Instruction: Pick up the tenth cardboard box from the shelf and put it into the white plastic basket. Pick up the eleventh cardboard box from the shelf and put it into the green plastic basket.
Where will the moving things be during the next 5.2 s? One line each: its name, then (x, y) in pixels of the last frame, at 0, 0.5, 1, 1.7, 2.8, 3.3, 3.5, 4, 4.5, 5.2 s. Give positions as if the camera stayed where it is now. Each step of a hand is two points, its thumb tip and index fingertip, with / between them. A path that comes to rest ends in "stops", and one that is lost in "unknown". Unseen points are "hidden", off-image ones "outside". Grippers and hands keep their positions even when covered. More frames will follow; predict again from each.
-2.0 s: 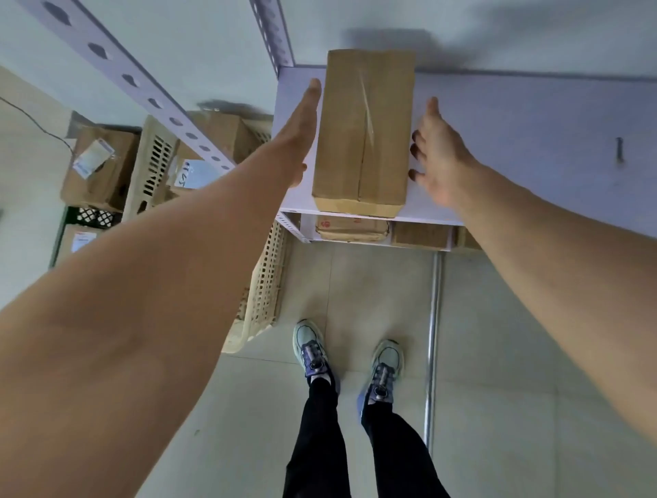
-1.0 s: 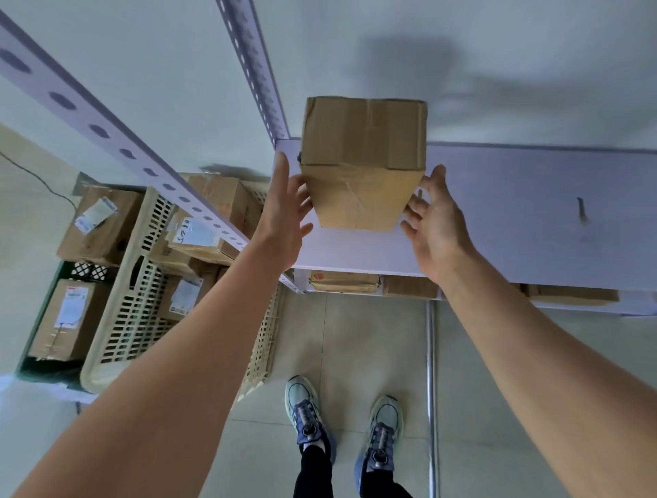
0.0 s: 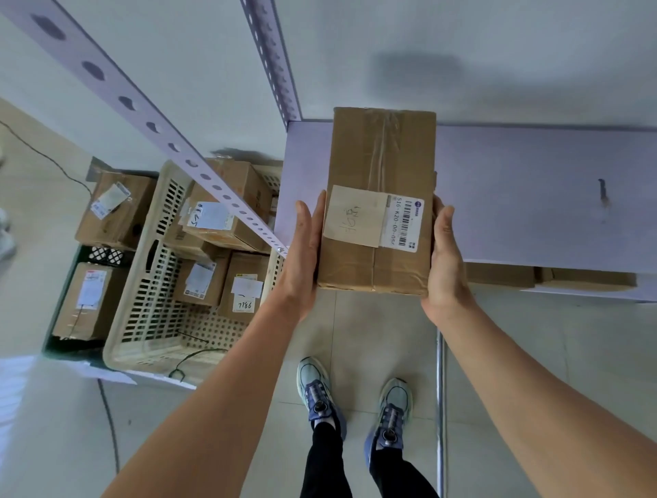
long taped cardboard box with cream note: (378, 200) (388, 206) (351, 274) (194, 390) (183, 303) (191, 293) (189, 292) (187, 291) (180, 295) (180, 295)
left hand: (303, 200)/(328, 193) (295, 219)/(321, 202) (235, 293)/(277, 259) (55, 417)/(126, 369) (137, 294)/(160, 303) (153, 301)/(150, 294) (161, 301)/(163, 291) (167, 284)/(174, 279) (106, 259)/(130, 253) (67, 432)/(174, 331)
right hand: (444, 213)/(412, 202) (459, 231)/(431, 206) (412, 310)/(403, 261) (169, 455)/(224, 381) (189, 299)/(202, 295) (191, 291)/(204, 296) (188, 288)/(205, 291) (194, 281)/(203, 284) (184, 268)/(203, 256) outside/(398, 414)

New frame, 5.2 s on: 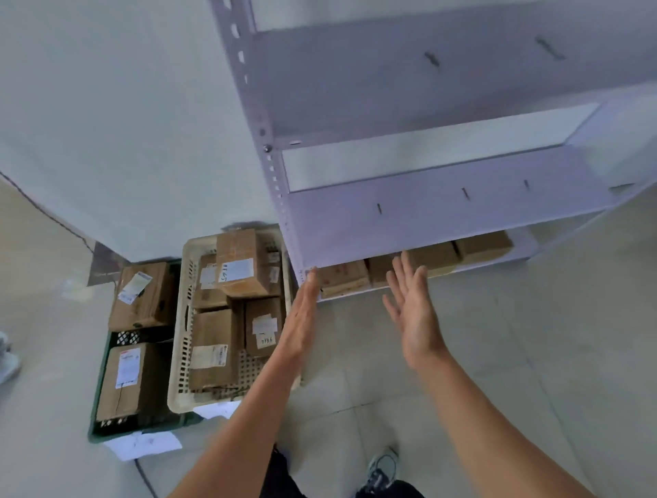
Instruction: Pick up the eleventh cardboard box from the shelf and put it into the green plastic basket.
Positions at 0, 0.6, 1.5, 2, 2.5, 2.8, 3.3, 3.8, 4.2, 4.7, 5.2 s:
worn cardboard box with white note across label: (483, 246) (483, 246) (483, 246) (483, 246) (483, 246) (467, 240) (471, 230) (474, 231) (476, 235) (481, 231) (495, 265)
left hand: (314, 273)/(315, 261) (520, 244)/(488, 246) (574, 214)/(555, 220) (539, 235)/(520, 245) (472, 232)/(475, 239) (466, 224)/(462, 233) (462, 227)/(463, 230) (462, 229)/(472, 236) (469, 234)/(474, 233) (484, 237)/(467, 234) (500, 271)/(492, 269)
right hand: (419, 267)/(402, 250) outside/(602, 251) outside/(654, 209) (616, 226)/(598, 224) (526, 223)/(518, 224) (509, 218)/(494, 227) (518, 222)/(503, 226) (522, 222)/(506, 227) (522, 230)/(503, 231) (527, 232)/(513, 227) (554, 255)/(535, 255)

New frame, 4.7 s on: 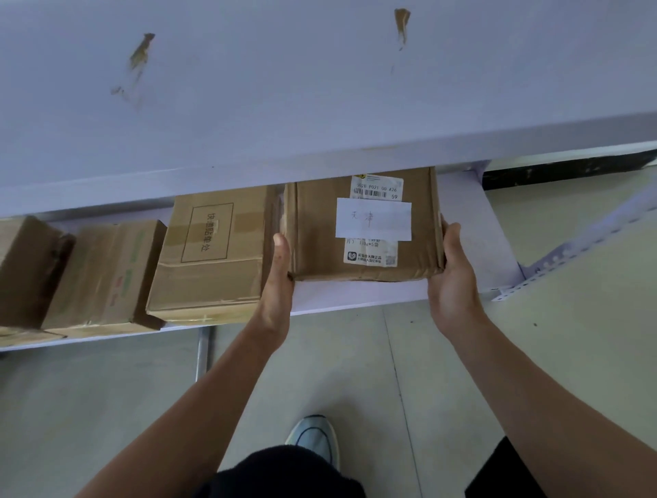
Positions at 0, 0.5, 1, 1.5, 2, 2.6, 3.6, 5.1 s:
worn cardboard box with white note across label: (363, 224) (319, 345) hidden hidden hidden hidden outside outside
left hand: (284, 230)/(295, 225) (137, 395)/(230, 353) unknown
right hand: (449, 227)/(419, 214) (479, 326)/(411, 311) unknown

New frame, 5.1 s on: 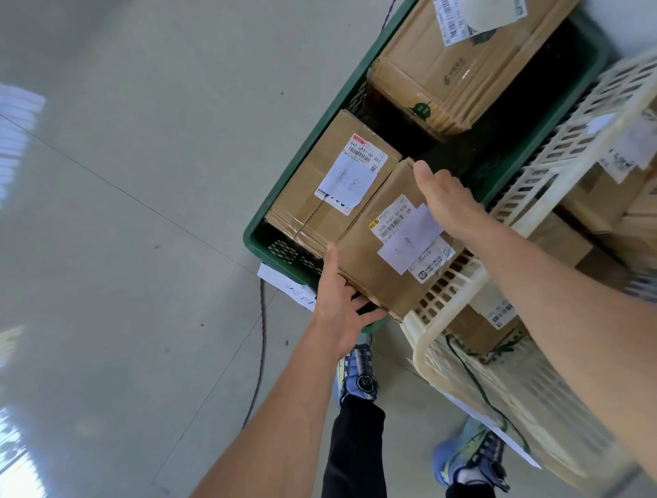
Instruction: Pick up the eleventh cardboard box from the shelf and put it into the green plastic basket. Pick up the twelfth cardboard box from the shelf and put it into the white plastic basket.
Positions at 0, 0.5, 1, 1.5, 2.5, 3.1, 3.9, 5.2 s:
left hand: (337, 241)/(365, 262) (335, 235)/(358, 257) (400, 256)/(373, 225) unknown
right hand: (419, 163)/(431, 180) (417, 170)/(423, 184) outside unknown

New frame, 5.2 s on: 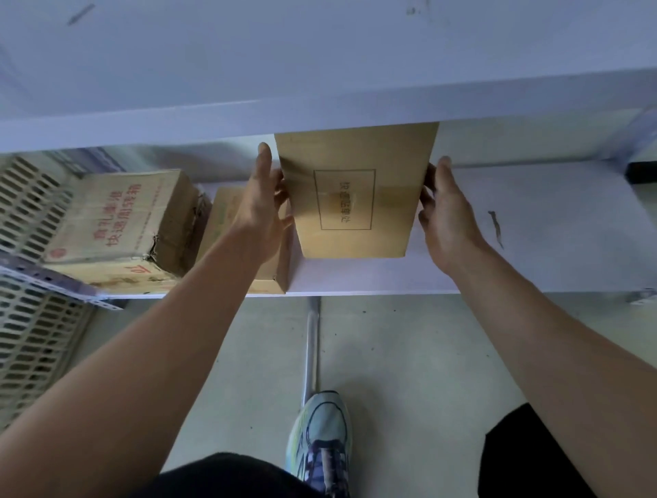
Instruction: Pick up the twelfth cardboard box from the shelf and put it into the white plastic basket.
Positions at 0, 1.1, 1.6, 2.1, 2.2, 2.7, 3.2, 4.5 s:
large cardboard box with blue-and-white label: (354, 192) (362, 230) (362, 229) (352, 255) (344, 270) hidden hidden outside
left hand: (263, 149)/(305, 166) (274, 210)/(318, 212) (281, 216)/(316, 208) (245, 233)/(291, 229) (221, 252)/(279, 246) unknown
right hand: (438, 162)/(411, 164) (439, 212)/(399, 209) (436, 213)/(409, 200) (446, 234)/(398, 232) (450, 251)/(392, 253) unknown

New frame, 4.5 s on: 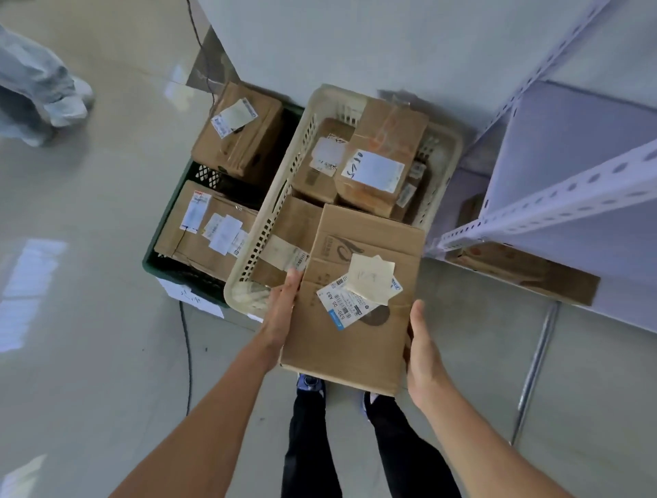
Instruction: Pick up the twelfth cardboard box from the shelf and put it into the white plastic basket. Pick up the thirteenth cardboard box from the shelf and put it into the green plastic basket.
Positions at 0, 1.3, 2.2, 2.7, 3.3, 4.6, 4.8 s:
large cardboard box with blue-and-white label: (354, 298) (356, 255) (361, 267) (361, 267) (361, 267) hidden hidden
small flat cardboard box with green print: (571, 275) (571, 275) (571, 275) (571, 275) (571, 275) (590, 268) (606, 269)
left hand: (295, 260)/(321, 277) (332, 240)/(325, 248) (384, 190)/(387, 197) (650, 405)/(578, 347) outside/(641, 382) (593, 245)/(567, 241) (592, 245)/(594, 245)
right hand: (412, 302)/(384, 306) (388, 255)/(387, 273) (497, 255)/(486, 232) outside outside (649, 270)/(619, 258) outside/(638, 260)

